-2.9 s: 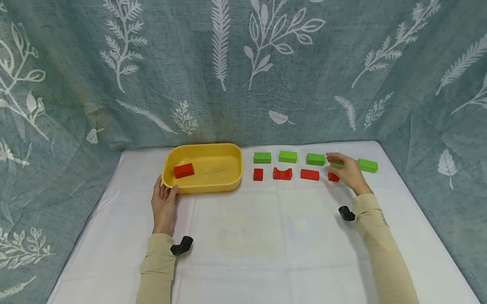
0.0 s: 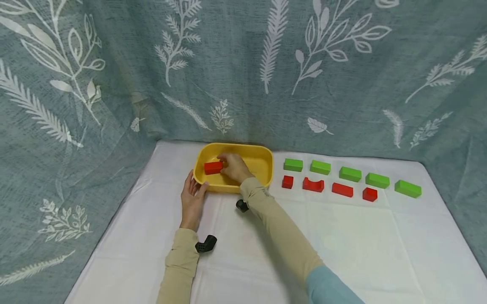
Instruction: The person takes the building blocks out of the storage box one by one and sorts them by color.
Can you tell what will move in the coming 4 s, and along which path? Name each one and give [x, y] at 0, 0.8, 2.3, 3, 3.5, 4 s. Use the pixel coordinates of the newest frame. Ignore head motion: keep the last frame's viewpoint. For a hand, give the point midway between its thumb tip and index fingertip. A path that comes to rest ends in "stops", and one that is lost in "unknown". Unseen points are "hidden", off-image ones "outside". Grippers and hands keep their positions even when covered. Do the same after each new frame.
red rectangular block: [214, 167] [229, 169] [281, 163] [316, 171] [342, 178] [366, 185]
right hand: [211, 164] [226, 166] [277, 159] [311, 167] [337, 173] [362, 180]

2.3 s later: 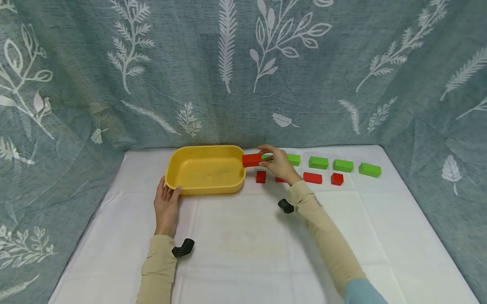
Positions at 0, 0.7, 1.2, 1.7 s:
red rectangular block: [252, 160] [286, 164] [311, 167] [333, 171]
right hand: [248, 156] [281, 160] [306, 163] [329, 167]

